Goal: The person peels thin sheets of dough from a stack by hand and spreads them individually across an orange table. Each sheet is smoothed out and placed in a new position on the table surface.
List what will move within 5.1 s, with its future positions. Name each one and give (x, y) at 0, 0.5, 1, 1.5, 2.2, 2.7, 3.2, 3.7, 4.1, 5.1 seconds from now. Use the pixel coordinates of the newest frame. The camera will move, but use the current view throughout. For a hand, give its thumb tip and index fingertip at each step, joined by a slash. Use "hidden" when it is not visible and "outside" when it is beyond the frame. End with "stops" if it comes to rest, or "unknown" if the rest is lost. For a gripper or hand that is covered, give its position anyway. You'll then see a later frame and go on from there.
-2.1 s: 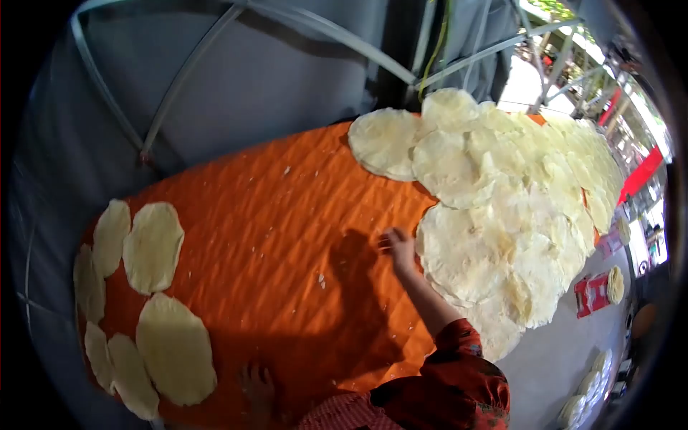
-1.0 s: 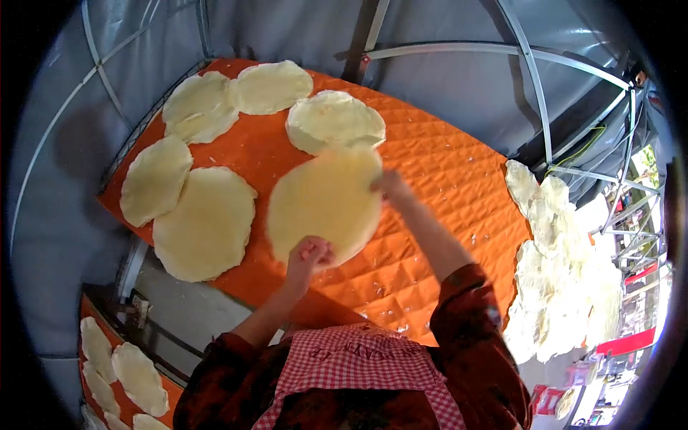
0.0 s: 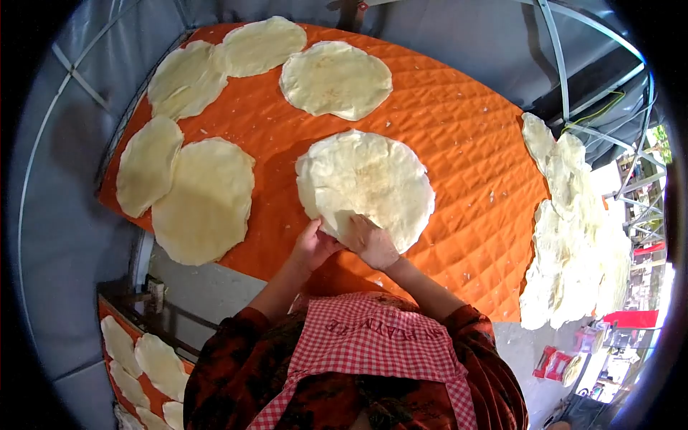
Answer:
thin round dough sheet: (365, 190) (354, 218) (354, 204) (366, 190) (371, 192) (323, 196) (342, 212) (343, 205) (343, 190) (530, 167)
thin round dough sheet: hidden (381, 178) (403, 125) hidden hidden hidden hidden hidden hidden hidden
thin round dough sheet: hidden hidden hidden hidden hidden (414, 198) (452, 162) (496, 112) stops
left hand: (320, 215)/(339, 212) (323, 228)/(324, 226) (301, 212)/(313, 209) (315, 205)/(328, 201) (335, 210)/(339, 202) (273, 211)/(276, 209) (282, 246)/(289, 237) (309, 241)/(296, 229) (349, 217)/(337, 200) (342, 219)/(335, 210)
right hand: (347, 240)/(355, 216) (414, 159)/(413, 162) (401, 171)/(399, 169) (338, 217)/(346, 215) (330, 207)/(341, 206) (472, 205)/(466, 208) (519, 139)/(516, 137) (491, 159)/(490, 158) (341, 235)/(333, 222) (396, 119)/(392, 121)

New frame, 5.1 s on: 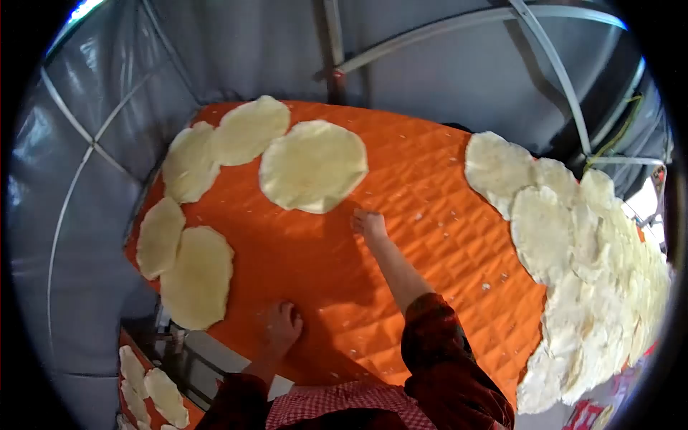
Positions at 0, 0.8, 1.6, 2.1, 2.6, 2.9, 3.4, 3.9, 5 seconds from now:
thin round dough sheet: (313, 166) (241, 208) (295, 284) (273, 282) (269, 286) (277, 295) (364, 280) (529, 278) (529, 278)
browned round dough sheet: hidden hidden hidden (410, 306) (484, 359) (489, 381) stops
thin round dough sheet: (198, 277) (198, 277) (198, 277) (198, 277) (198, 277) (198, 277) (198, 277) (198, 277) (157, 238)
left hand: (297, 316)/(291, 307) (209, 272)/(235, 269) (247, 299)/(254, 291) (211, 290)/(213, 284) (214, 293)/(219, 284) (233, 304)/(241, 288) (234, 312)/(239, 307) (213, 330)/(215, 329) (172, 302)/(185, 295)
right hand: (359, 211)/(357, 212) (210, 266)/(211, 252) (255, 307)/(260, 295) (444, 327)/(443, 328) (539, 379)/(536, 379) (456, 393)/(458, 379) (413, 318)/(417, 304) (498, 366)/(503, 366) (157, 255)/(162, 251)

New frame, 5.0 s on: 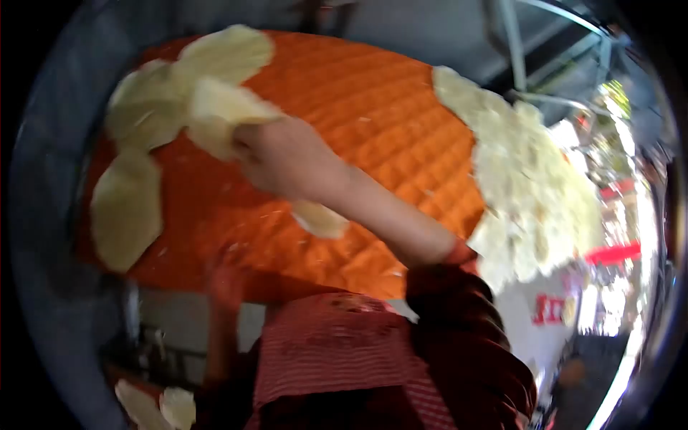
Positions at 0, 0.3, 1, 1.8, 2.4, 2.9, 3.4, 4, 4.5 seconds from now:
thin round dough sheet: (242, 129) (291, 197) (299, 201) (304, 212) (324, 224) (370, 204) (430, 252) (437, 248) (424, 254)
thin round dough sheet: hidden hidden hidden (405, 163) (472, 168) (459, 168) stops
left hand: (209, 262)/(222, 244) (243, 231)/(263, 220) (259, 222)/(274, 216) (246, 235)/(248, 234) (276, 231)/(279, 223) (351, 208)/(353, 196) (240, 255)/(236, 250) (241, 259)/(239, 251) (217, 275)/(216, 266)
right hand: (246, 156)/(248, 151) (269, 254)/(268, 229) (292, 236)/(290, 218) (475, 160)/(473, 161) (522, 158)/(524, 159) (398, 220)/(391, 206) (484, 277)/(492, 269) (481, 249)/(476, 249) (231, 208)/(231, 203)

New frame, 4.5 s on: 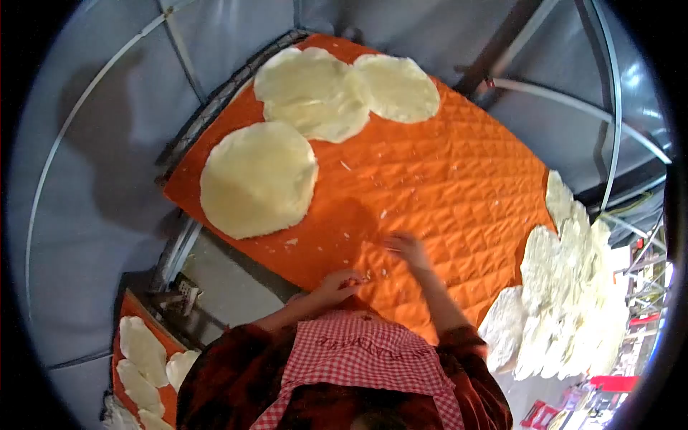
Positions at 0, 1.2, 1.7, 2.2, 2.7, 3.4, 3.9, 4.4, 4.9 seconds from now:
thin round dough sheet: (258, 178) (351, 197) (354, 198) (342, 208) (349, 212) (486, 162) (529, 188) stops
thin round dough sheet: hidden hidden hidden (368, 190) (494, 248) (489, 244) stops
thin round dough sheet: (396, 88) (396, 88) (396, 88) (396, 88) (396, 88) (396, 88) (396, 88) (421, 69) (350, 190)
left hand: (357, 290)/(357, 281) (289, 200)/(318, 203) (305, 206)/(322, 201) (310, 209)/(310, 208) (307, 208)/(309, 204) (322, 181)/(319, 178) (326, 192)/(323, 185) (326, 188)/(322, 183) (292, 190)/(315, 191)
right hand: (396, 238)/(392, 233) (314, 230)/(322, 209) (344, 216)/(343, 210) (378, 192)/(380, 194) (524, 259)/(537, 256) (549, 182)/(547, 177) (428, 127)/(425, 130) (425, 46)/(426, 43) (313, 231)/(322, 211)

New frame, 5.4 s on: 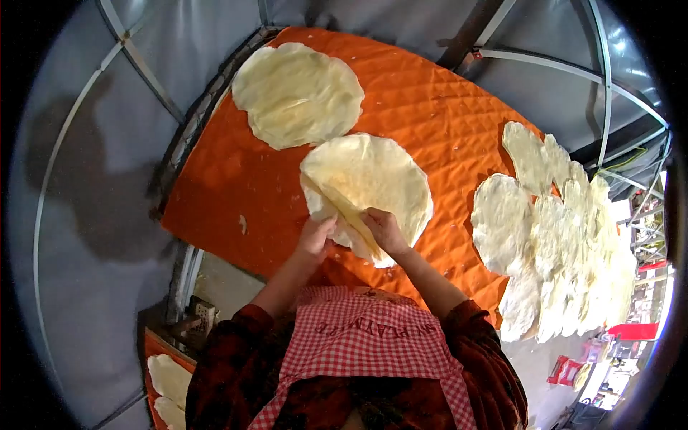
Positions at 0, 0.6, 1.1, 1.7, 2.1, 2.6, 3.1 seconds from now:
thin round dough sheet: (367, 196) (373, 196) (376, 196) (317, 215) (323, 213) (326, 211) (430, 144)
thin round dough sheet: hidden hidden hidden (439, 188) (488, 134) (483, 92) (483, 92)
left hand: (334, 217)/(338, 214) (336, 223)/(341, 213) (345, 214)/(346, 212) (265, 228)/(265, 223) (263, 226)/(272, 214) (283, 227)/(288, 217) (258, 221)/(259, 216)
right hand: (363, 218)/(362, 217) (350, 219)/(354, 210) (359, 210)/(357, 208) (471, 186)/(475, 189) (504, 101)/(505, 103) (385, 207)/(380, 196) (485, 143)/(487, 139)

